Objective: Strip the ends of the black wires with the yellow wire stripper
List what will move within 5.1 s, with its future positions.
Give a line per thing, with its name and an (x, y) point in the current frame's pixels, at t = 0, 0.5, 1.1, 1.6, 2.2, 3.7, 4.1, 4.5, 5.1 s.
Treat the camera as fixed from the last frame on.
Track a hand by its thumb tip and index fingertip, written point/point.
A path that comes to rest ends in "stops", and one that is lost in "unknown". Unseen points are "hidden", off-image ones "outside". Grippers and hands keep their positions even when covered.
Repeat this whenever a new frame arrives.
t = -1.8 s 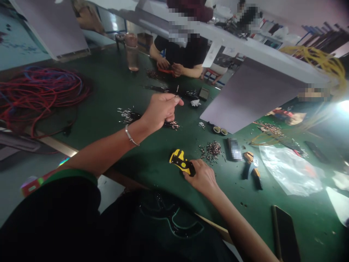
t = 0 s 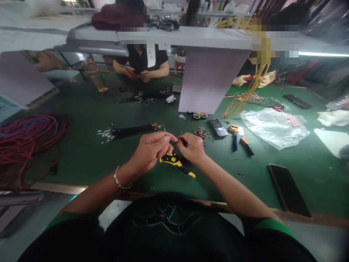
yellow and black wire stripper: (178, 162) (178, 162) (178, 162) (178, 162) (178, 161) (177, 155) (180, 149) (181, 152) (182, 153)
short black wire: (165, 135) (161, 162) (175, 155) (160, 150) (139, 148) (147, 148) (148, 146) (158, 151) (161, 156)
left hand: (171, 137)/(177, 142) (162, 147)/(166, 143) (177, 154)/(179, 157) (163, 152)/(164, 154) (144, 145)/(146, 147) (149, 147)/(154, 148) (149, 147)/(154, 147) (161, 149)/(165, 149) (163, 153)/(171, 155)
right hand: (182, 141)/(178, 143) (189, 149)/(185, 150) (186, 154)/(182, 157) (180, 152)/(178, 156) (182, 168)/(180, 158) (179, 172)/(165, 158) (179, 165)/(169, 149) (179, 162)/(173, 149) (178, 171)/(172, 156)

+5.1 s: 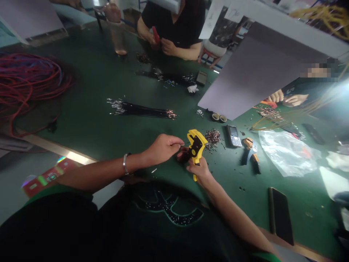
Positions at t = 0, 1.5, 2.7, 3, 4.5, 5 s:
yellow and black wire stripper: (195, 151) (188, 157) (188, 157) (188, 153) (192, 146) (191, 144)
short black wire: (176, 148) (178, 149) (180, 151) hidden (207, 133) (204, 126)
left hand: (178, 145)/(186, 149) (186, 154)/(182, 162) (186, 155)/(181, 162) unknown
right hand: (187, 167)/(183, 150) (192, 164)/(193, 148) (192, 162)/(193, 155) (193, 161)/(193, 153) (195, 157)/(195, 155) (196, 155)/(198, 153)

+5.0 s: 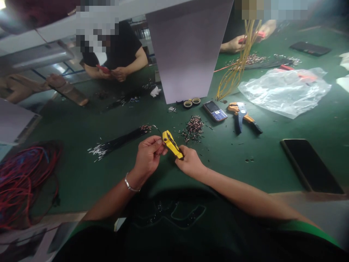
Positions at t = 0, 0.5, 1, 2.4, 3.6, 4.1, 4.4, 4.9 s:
yellow and black wire stripper: (174, 148) (174, 148) (183, 141) (190, 141) (182, 146) (180, 148) (180, 150) (178, 155)
short black wire: (160, 135) (161, 137) (143, 127) (160, 141) (152, 146) (155, 149) stops
left hand: (166, 141)/(164, 144) (166, 144)/(164, 147) (149, 133)/(149, 135) (169, 146)/(171, 144) (167, 146)/(166, 148) (168, 148)/(165, 153) (170, 151)/(167, 155) (171, 155)/(168, 158)
right hand: (178, 159)/(179, 156) (180, 158)/(181, 155) (182, 155)/(180, 150) (180, 157)/(180, 153) (181, 164)/(176, 155) (178, 168)/(172, 158) (178, 168)/(173, 162) (181, 164)/(175, 154)

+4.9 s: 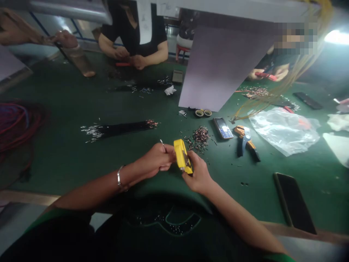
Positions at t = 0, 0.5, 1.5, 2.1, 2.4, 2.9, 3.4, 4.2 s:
yellow and black wire stripper: (185, 160) (181, 169) (182, 165) (187, 156) stops
right hand: (186, 171)/(182, 159) (187, 173)/(183, 161) (184, 172)/(182, 167) (180, 167)/(180, 164) (179, 167)/(180, 164) (177, 163)/(178, 171) (176, 164)/(182, 171) (176, 163)/(181, 174)

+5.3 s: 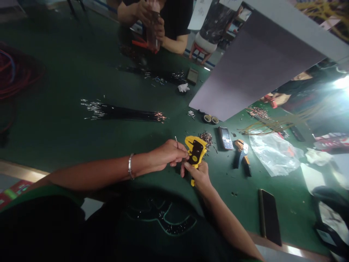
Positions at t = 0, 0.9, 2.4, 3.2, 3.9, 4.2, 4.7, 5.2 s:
yellow and black wire stripper: (195, 156) (195, 153) (197, 153) (196, 154) (194, 156) (194, 155) (198, 157) (203, 166)
short black wire: (179, 147) (175, 142) (173, 134) (173, 133) (176, 144) (169, 134) stops
left hand: (188, 155)/(187, 157) (186, 149)/(188, 149) (187, 140)/(187, 142) (184, 142)/(183, 140) (189, 152)/(187, 155) (183, 141)/(181, 142) (181, 142)/(182, 144) (178, 147)/(179, 146)
right hand: (184, 162)/(183, 168) (187, 174)/(180, 157) (188, 170)/(186, 152) (187, 171)/(185, 153) (186, 173)/(183, 161) (187, 173)/(183, 151) (191, 178)/(184, 154) (202, 193)/(183, 167)

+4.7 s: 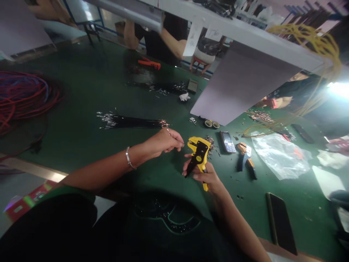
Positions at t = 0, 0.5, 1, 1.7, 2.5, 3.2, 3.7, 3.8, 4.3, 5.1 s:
yellow and black wire stripper: (199, 159) (203, 166) (203, 169) (202, 169) (201, 174) (191, 175) (188, 176) (189, 177) (191, 187) (207, 175)
short black wire: (173, 138) (173, 138) (175, 141) (174, 142) (173, 142) (174, 144) (169, 147) (169, 149) (166, 163) (169, 137)
left hand: (183, 145)/(183, 146) (180, 149)/(180, 148) (183, 153)/(183, 151) (184, 154)/(183, 152) (181, 156)/(182, 154) (185, 156)/(180, 157) (175, 160)/(177, 159) (174, 162)/(176, 162) (170, 173)/(172, 174) (172, 140)/(172, 141)
right hand: (193, 177)/(187, 157) (202, 190)/(186, 167) (203, 193)/(186, 170) (202, 195)/(186, 171) (194, 192)/(188, 181) (187, 188)/(186, 184) (187, 191)/(186, 188) (189, 194)/(187, 191) (196, 207)/(190, 204) (202, 199)/(198, 190)

